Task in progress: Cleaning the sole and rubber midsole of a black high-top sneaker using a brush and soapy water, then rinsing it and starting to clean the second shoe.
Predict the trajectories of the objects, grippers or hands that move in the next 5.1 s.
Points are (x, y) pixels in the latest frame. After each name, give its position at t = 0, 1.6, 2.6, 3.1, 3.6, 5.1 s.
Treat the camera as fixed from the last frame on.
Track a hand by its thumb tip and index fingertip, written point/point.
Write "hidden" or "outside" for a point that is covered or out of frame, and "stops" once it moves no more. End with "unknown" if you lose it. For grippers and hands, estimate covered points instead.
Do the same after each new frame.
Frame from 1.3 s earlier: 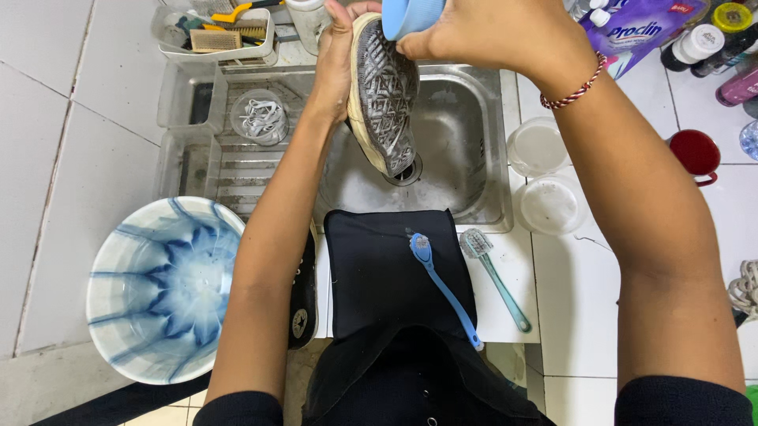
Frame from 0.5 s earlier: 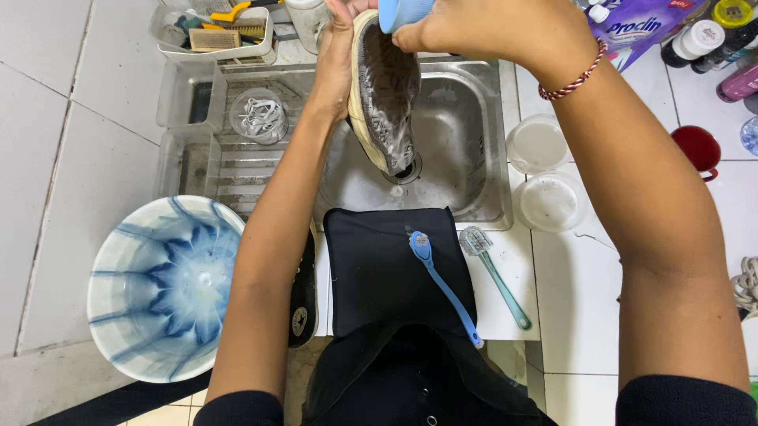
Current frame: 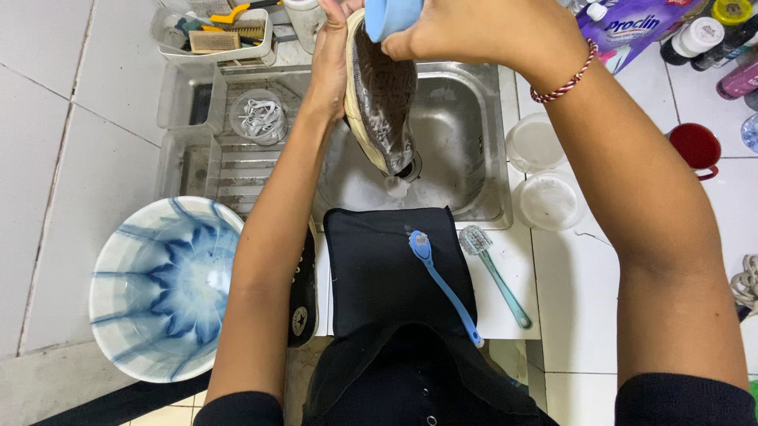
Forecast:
black high-top sneaker: (381, 92) (371, 86) (361, 90) (360, 129) (377, 169) (393, 218)
light blue plastic cup: (392, 18) (419, 33) (531, 115) (629, 204) stops
left hand: (328, 10)/(386, 24) (305, 3)/(352, 18) (286, 29)/(334, 6) (302, 62)/(335, 40) (368, 107)/(376, 88) (386, 140)/(363, 152)
right hand: (397, 51)/(448, 32) (418, 75)/(451, 31) (504, 159)/(553, 83) (605, 211)/(667, 205) (529, 248)/(544, 234) (489, 263)/(495, 244)

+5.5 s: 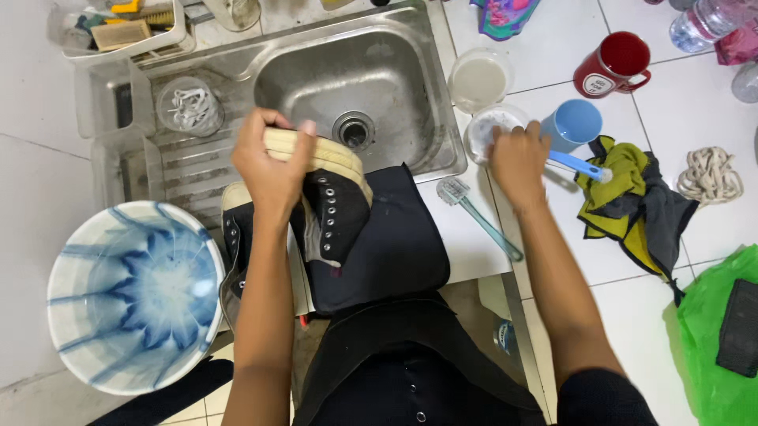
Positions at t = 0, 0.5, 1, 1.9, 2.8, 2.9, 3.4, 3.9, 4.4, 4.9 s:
black high-top sneaker: (328, 189) (318, 203) (299, 199) (319, 210) (319, 211) (326, 224) (328, 219) (313, 196) (303, 212) (294, 212)
blue long-handled brush: (554, 155) (553, 146) (536, 162) (394, 121) (320, 75) (319, 83) (314, 78) (322, 61) (319, 96) (325, 113)
left hand: (314, 127)/(288, 132) (323, 184)/(291, 158) (315, 165)/(277, 156) (342, 189)/(310, 164) (342, 181)/(307, 171) (332, 182)/(299, 175) (332, 171)/(298, 168) (326, 170)/(291, 161) (315, 195)/(281, 173) (301, 205)/(268, 191)
right hand: (494, 154)/(498, 140) (514, 136)/(514, 118) (513, 145)/(507, 126) (387, 107)/(396, 149) (314, 125)/(352, 145) (284, 151)/(317, 163) (292, 151)/(312, 156) (315, 114)/(340, 134) (294, 147)/(297, 157) (295, 158)/(307, 170)

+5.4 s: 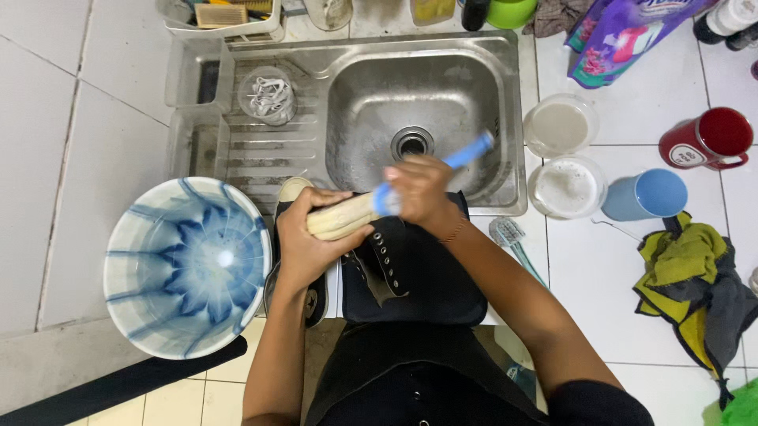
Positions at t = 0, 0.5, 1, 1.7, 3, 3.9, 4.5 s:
black high-top sneaker: (365, 234) (370, 243) (358, 255) (350, 269) (333, 274) (335, 273) (329, 281)
blue long-handled brush: (437, 169) (427, 173) (436, 226) (432, 235) (436, 212) (430, 212) (387, 218)
left hand: (371, 235)/(339, 208) (369, 234)/(335, 212) (345, 271)/(334, 238) (336, 295)/(321, 266) (309, 310)/(287, 282) (315, 310)/(293, 280) (317, 308)/(298, 280)
right hand: (393, 179)/(396, 200) (362, 195)/(378, 205) (395, 206)/(408, 226) (387, 220)/(401, 239) (387, 216)/(400, 226) (383, 220)/(399, 231) (339, 232)/(353, 248)

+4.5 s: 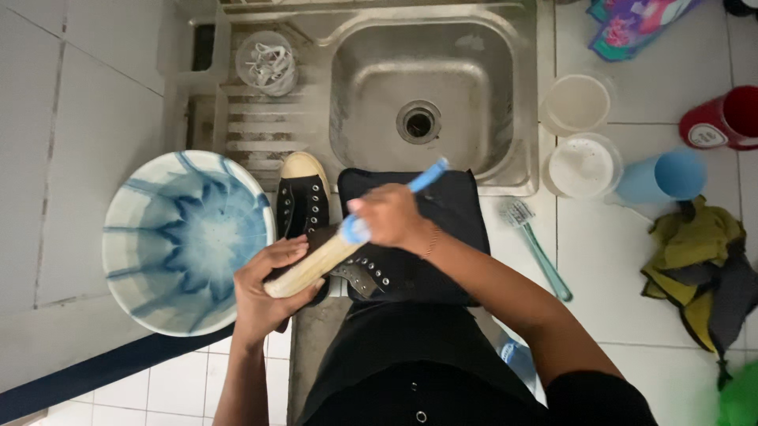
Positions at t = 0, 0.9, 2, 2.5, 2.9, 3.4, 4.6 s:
black high-top sneaker: (339, 260) (343, 258) (345, 258) (338, 261) (334, 263) (339, 257) (354, 239)
blue long-handled brush: (398, 196) (423, 194) (437, 203) (412, 202) (426, 201) (460, 210) (473, 232)
translucent teal brush: (539, 250) (539, 250) (539, 250) (539, 250) (539, 250) (605, 274) (612, 272)
left hand: (326, 288)/(307, 259) (328, 291)/(310, 262) (332, 287)/(313, 257) (325, 283)/(302, 255) (320, 287)/(297, 260) (314, 291)/(290, 263) (340, 259)/(329, 223)
right hand: (348, 210)/(362, 227) (380, 199)/(395, 221) (398, 202)/(408, 219) (358, 216)/(372, 223) (383, 198)/(393, 221) (420, 195)/(421, 217) (461, 351)/(466, 355)

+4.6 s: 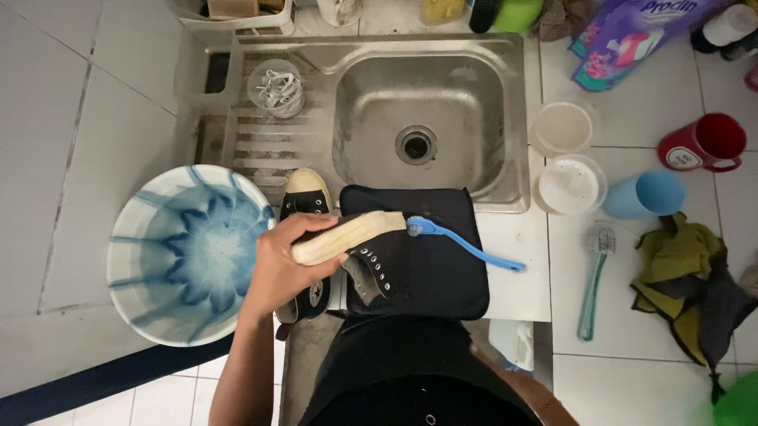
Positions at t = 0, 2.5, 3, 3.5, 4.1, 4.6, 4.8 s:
black high-top sneaker: (358, 246) (362, 243) (362, 244) (364, 243) (362, 239) (379, 245) (384, 243)
left hand: (345, 265)/(335, 231) (337, 255)/(316, 220) (337, 257)/(316, 223) (339, 249)/(319, 213) (329, 237)/(315, 209) (352, 231)/(334, 201) (357, 232)/(339, 198)

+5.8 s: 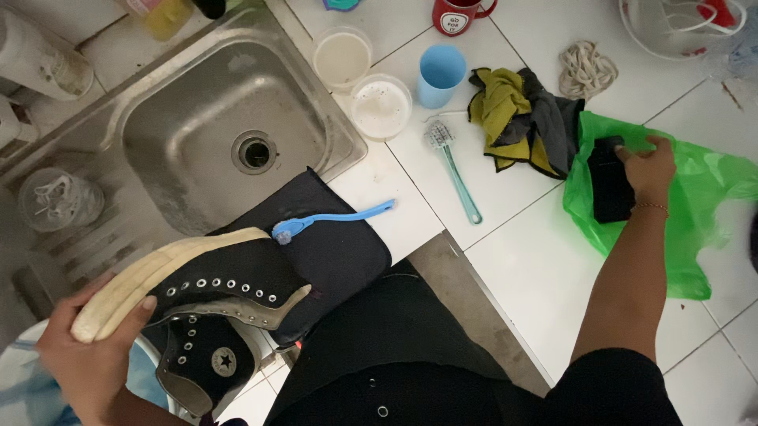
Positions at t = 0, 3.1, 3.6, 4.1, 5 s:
black high-top sneaker: (201, 278) (174, 301) (179, 299) (174, 296) (179, 265)
blue long-handled brush: (333, 218) (333, 218) (333, 218) (333, 218) (397, 113)
left hand: (156, 287)/(108, 271) (165, 312)/(127, 291) (168, 310)/(131, 288) (167, 309)/(134, 283) (166, 261)/(120, 236)

